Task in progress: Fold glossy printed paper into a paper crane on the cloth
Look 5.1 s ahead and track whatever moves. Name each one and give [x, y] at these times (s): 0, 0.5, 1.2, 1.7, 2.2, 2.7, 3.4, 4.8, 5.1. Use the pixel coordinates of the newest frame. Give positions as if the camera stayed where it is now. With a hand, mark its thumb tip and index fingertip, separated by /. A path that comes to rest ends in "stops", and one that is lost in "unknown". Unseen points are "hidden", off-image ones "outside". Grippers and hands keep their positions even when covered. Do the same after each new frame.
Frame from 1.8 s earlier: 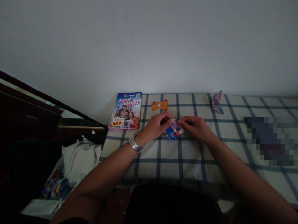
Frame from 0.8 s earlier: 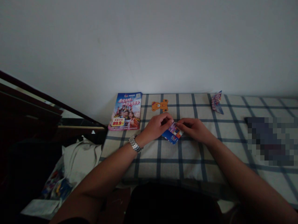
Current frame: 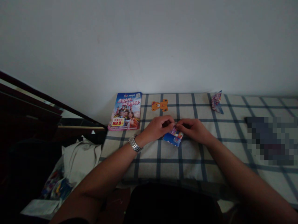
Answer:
folded glossy printed paper: [173, 137] [174, 136] [173, 133] [172, 130] [173, 131] [172, 129] [173, 122] stops
left hand: [175, 125]/[173, 127] [174, 124]/[173, 127] [173, 123]/[172, 125] [172, 120]/[171, 123] [174, 124]/[173, 125] [172, 121]/[171, 122] [168, 117]/[169, 113] [173, 131]/[175, 121] [174, 129]/[174, 123]
right hand: [177, 127]/[176, 131] [177, 126]/[178, 131] [178, 124]/[179, 129] [178, 122]/[179, 128] [178, 124]/[180, 130] [178, 123]/[176, 123] [180, 121]/[178, 116] [178, 126]/[175, 124] [177, 129]/[174, 125]

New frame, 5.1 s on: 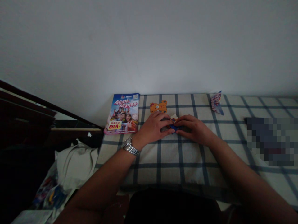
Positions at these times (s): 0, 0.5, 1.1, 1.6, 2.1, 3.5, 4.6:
left hand: [174, 131]/[174, 124] [173, 132]/[174, 125] [172, 131]/[173, 125] [172, 127]/[170, 128] [171, 127]/[171, 126] [172, 129]/[171, 128] [169, 123]/[171, 120]
right hand: [177, 132]/[174, 127] [178, 130]/[174, 128] [179, 128]/[174, 127] [178, 129]/[175, 128] [179, 126]/[177, 126] [178, 129]/[176, 128] [177, 122]/[174, 120]

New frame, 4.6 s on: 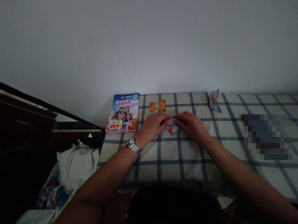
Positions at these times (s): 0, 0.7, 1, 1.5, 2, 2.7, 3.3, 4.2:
left hand: [168, 122]/[170, 119] [170, 122]/[171, 120] [171, 124]/[172, 121] [170, 123]/[172, 120] [171, 123]/[172, 120] [170, 121]/[174, 119] [172, 123]/[174, 121] [170, 115]/[170, 115]
right hand: [176, 121]/[173, 119] [175, 121]/[172, 120] [174, 123]/[171, 115] [174, 122]/[172, 117] [176, 123]/[173, 118] [176, 120]/[176, 120] [176, 121]/[176, 122] [179, 117]/[179, 118]

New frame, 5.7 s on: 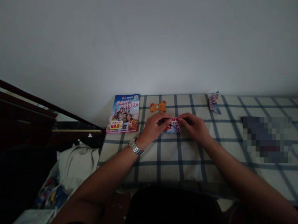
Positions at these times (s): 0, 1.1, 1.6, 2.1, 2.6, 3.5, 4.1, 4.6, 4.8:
left hand: [172, 121]/[173, 119] [172, 121]/[173, 120] [171, 120]/[173, 120] [171, 120]/[172, 120] [172, 121]/[173, 120] [170, 121]/[172, 120] [171, 119]/[172, 117] [170, 116]/[167, 118] [169, 115]/[167, 119]

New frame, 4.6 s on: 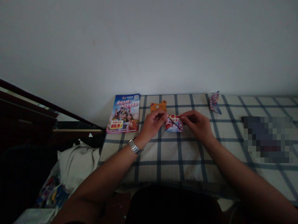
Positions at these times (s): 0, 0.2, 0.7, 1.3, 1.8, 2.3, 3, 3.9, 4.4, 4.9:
folded glossy printed paper: [174, 123] [174, 124] [173, 125] [173, 126] [173, 128] [172, 129] [174, 130] [175, 131] [176, 134] [176, 131]
left hand: [170, 115]/[168, 118] [169, 115]/[167, 119] [170, 117]/[167, 119] [170, 119]/[168, 120] [172, 122]/[173, 120] [171, 122]/[172, 121] [173, 124]/[172, 124] [173, 124]/[171, 125] [173, 124]/[175, 124] [172, 123]/[173, 123]
right hand: [181, 118]/[182, 118] [181, 118]/[181, 118] [180, 120]/[180, 119] [179, 120]/[179, 120] [178, 121]/[178, 120] [177, 122]/[177, 122] [177, 123]/[177, 122] [177, 122]/[179, 123] [176, 126]/[176, 127] [177, 123]/[177, 124]

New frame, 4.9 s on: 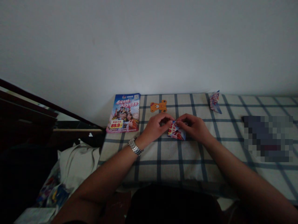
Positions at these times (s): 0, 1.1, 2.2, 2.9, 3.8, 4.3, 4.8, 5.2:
folded glossy printed paper: [176, 131] [175, 125] stops
left hand: [173, 123]/[174, 122] [171, 119]/[172, 118] stops
right hand: [177, 123]/[177, 123] [179, 120]/[179, 118] [181, 117]/[180, 117] [182, 117]/[181, 118] stops

